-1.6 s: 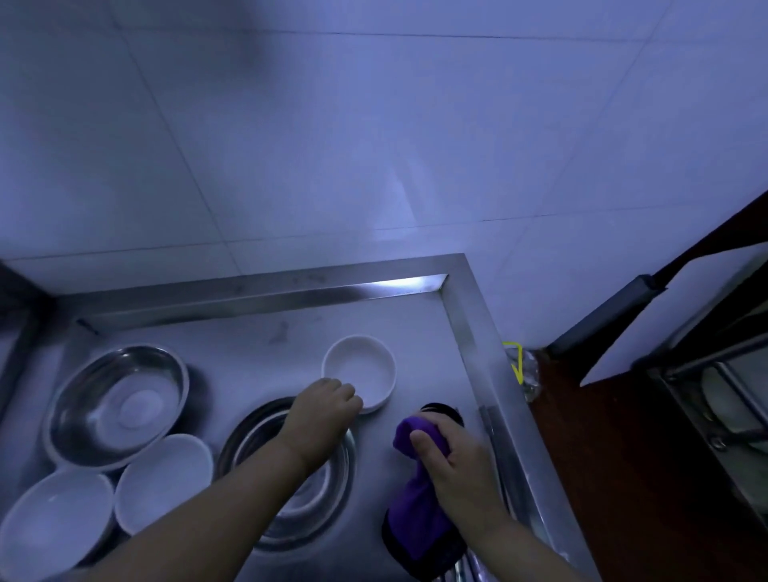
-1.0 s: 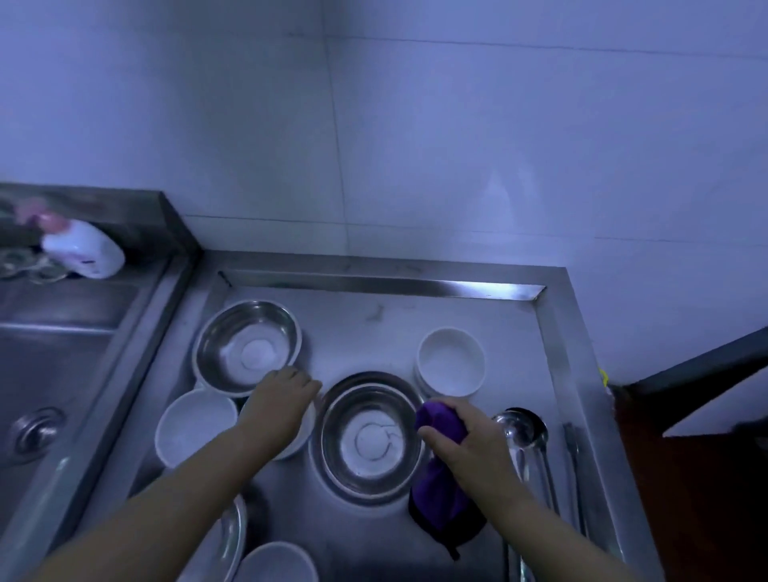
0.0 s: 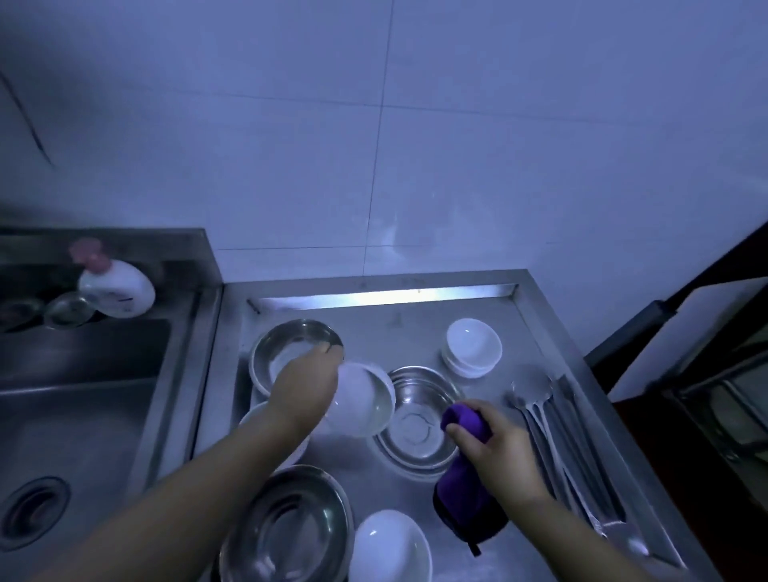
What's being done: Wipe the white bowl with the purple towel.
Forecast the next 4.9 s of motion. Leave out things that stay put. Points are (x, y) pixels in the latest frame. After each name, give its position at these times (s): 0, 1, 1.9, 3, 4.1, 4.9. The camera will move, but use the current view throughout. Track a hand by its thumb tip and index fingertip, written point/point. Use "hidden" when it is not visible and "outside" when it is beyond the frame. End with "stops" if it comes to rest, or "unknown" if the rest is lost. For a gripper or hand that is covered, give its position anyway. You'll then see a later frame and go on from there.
purple towel: (466, 480) (462, 399) (520, 237) (515, 246) (598, 303) (549, 314)
white bowl: (358, 400) (433, 314) (475, 274) (507, 302) (714, 238) (522, 374)
left hand: (324, 370)/(334, 362) (419, 328)/(407, 255) (434, 253)/(404, 294) (447, 248)/(404, 264) (576, 238)/(590, 149) (493, 289)/(509, 272)
right hand: (447, 432)/(451, 410) (480, 305)/(466, 277) (477, 315)/(454, 244) (529, 325)/(481, 260) (531, 334)/(510, 296) (520, 359)/(486, 356)

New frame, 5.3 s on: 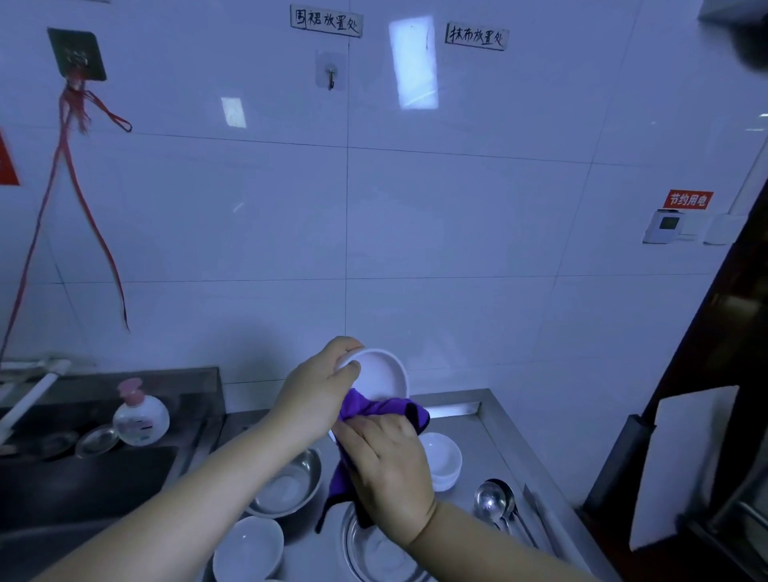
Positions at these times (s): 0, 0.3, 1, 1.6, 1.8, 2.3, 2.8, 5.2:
purple towel: (372, 418) (375, 422) (389, 382) (386, 397) (376, 403) (396, 362) (403, 373) (407, 408)
white bowl: (372, 386) (351, 432) (369, 382) (368, 382) (379, 370) (378, 343) (377, 382) hidden
left hand: (353, 367)/(367, 354) (356, 397)/(375, 390) (349, 363)/(369, 333) (357, 363)/(385, 335) (357, 350)/(376, 329) (373, 365)/(354, 316) (356, 364)/(382, 329) unknown
right hand: (351, 432)/(332, 413) (365, 447)/(349, 446) (382, 405)/(360, 402) (364, 419)/(348, 410) (351, 423)/(332, 399) (380, 381)/(363, 375) (396, 399)/(377, 399) (401, 364)/(372, 323)

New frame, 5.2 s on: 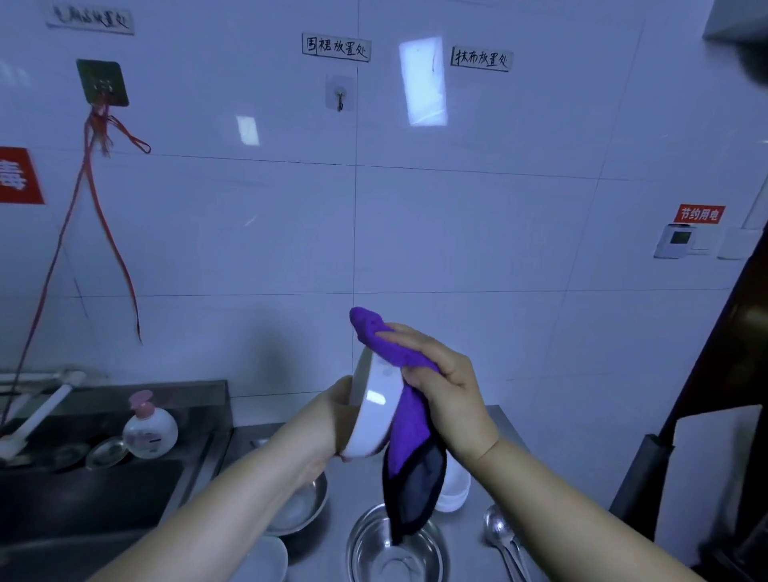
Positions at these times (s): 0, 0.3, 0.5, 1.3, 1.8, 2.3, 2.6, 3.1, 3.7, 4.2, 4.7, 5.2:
purple towel: (410, 426) (413, 424) (417, 427) (430, 438) (422, 412) (416, 399) (409, 378) (413, 384) (397, 366) (398, 378) (396, 422) (339, 413)
white bowl: hidden hidden hidden (382, 394) (386, 385) (389, 353) (378, 357) (372, 371) (368, 371) (369, 371) (375, 402) (348, 467)
right hand: (404, 381)/(376, 340) (389, 376)/(358, 338) unknown

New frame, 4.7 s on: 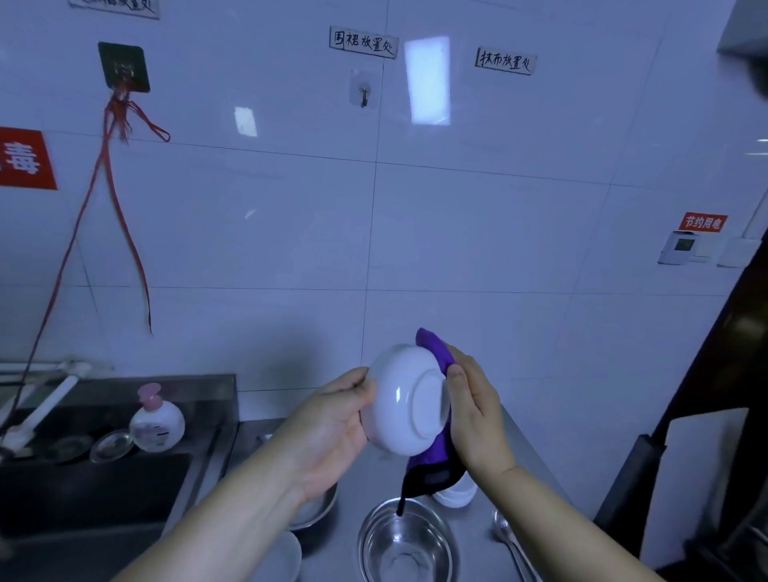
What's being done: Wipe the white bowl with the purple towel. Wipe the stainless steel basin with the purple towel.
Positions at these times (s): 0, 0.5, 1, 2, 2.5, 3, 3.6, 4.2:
purple towel: (437, 420) (379, 410) (499, 538) (532, 533) (525, 539) (445, 544) outside (372, 561)
white bowl: (404, 400) (378, 463) (429, 474) (450, 467) (451, 465) (457, 463) stops
stainless steel basin: (307, 500) (307, 500) (307, 500) (307, 500) (307, 500) (307, 500) (307, 500) (268, 432)
left hand: (380, 382)/(401, 374) (382, 435)/(396, 439) (426, 457)/(418, 468) (439, 504)/(452, 490) (442, 493)/(452, 481) (305, 535)/(308, 526) (241, 572)/(229, 569) (261, 505)/(252, 519)
right hand: (451, 366)/(427, 339) (384, 419)/(373, 398) (500, 470)/(487, 482) (519, 488)/(507, 488) (511, 491)/(502, 498) (430, 489)/(419, 494) (374, 525)/(362, 519) (374, 513)/(361, 508)

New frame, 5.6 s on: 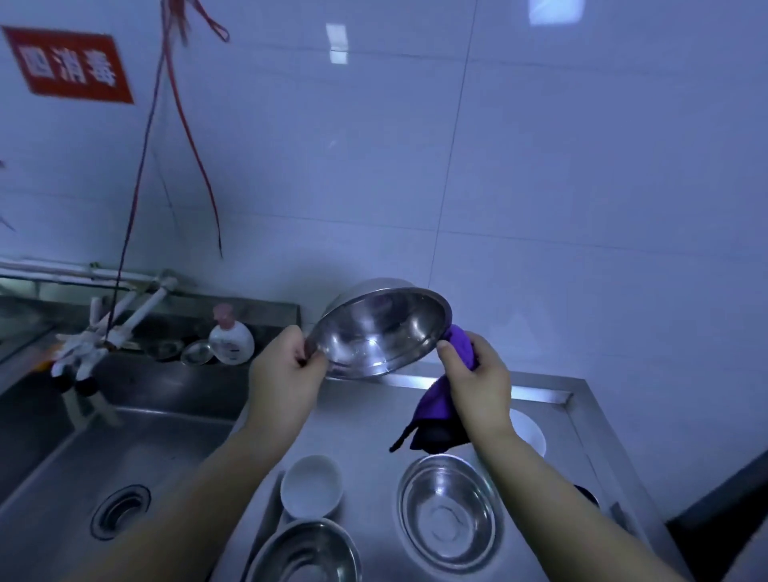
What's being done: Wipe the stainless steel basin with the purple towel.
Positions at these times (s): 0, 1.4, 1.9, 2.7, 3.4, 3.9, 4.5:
purple towel: (440, 398) (364, 300) (412, 293) (412, 305) (398, 364) (395, 327) (410, 317)
stainless steel basin: (379, 330) (392, 283) (387, 316) (380, 302) (396, 325) (403, 273) (380, 293)
left hand: (320, 352)/(298, 367) (313, 279)/(333, 283) (321, 297)/(332, 278) (301, 280)/(321, 268) (319, 299)/(344, 289) (334, 314)/(339, 281) (279, 285)/(344, 237)
right hand: (443, 342)/(444, 337) (332, 344)/(316, 294) (414, 346)/(399, 298) (382, 369)/(389, 311) (386, 394)/(356, 376) (358, 345)/(343, 324) (397, 347)/(367, 334)

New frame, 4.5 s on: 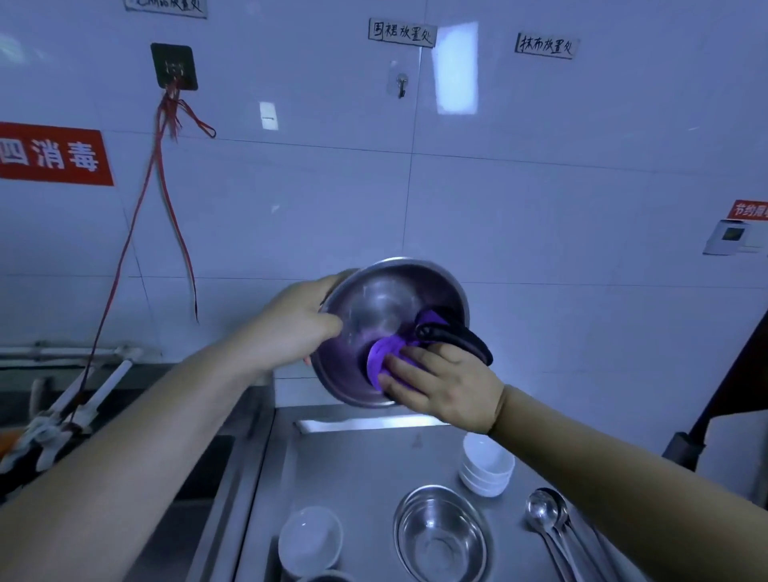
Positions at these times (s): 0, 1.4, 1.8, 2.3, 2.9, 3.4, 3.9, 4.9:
purple towel: (414, 348) (415, 360) (423, 363) (409, 374) (407, 380) (419, 408) (429, 370) (396, 350)
stainless steel basin: (388, 332) (405, 326) (391, 352) (397, 344) (392, 352) (382, 383) (379, 386) (406, 327)
left hand: (331, 331)/(377, 292) (353, 370)/(371, 338) (335, 360)/(354, 343) (345, 380)/(364, 350) (349, 385)/(357, 366) (350, 380)/(347, 329) (355, 380)/(359, 390) (350, 312)/(390, 338)
right hand: (406, 373)/(384, 365) (397, 381)/(377, 365) (417, 387)/(398, 382) (392, 398)/(374, 381) (395, 402)/(378, 393) (425, 414)/(395, 415) (430, 372)/(407, 346) (372, 374)/(356, 347)

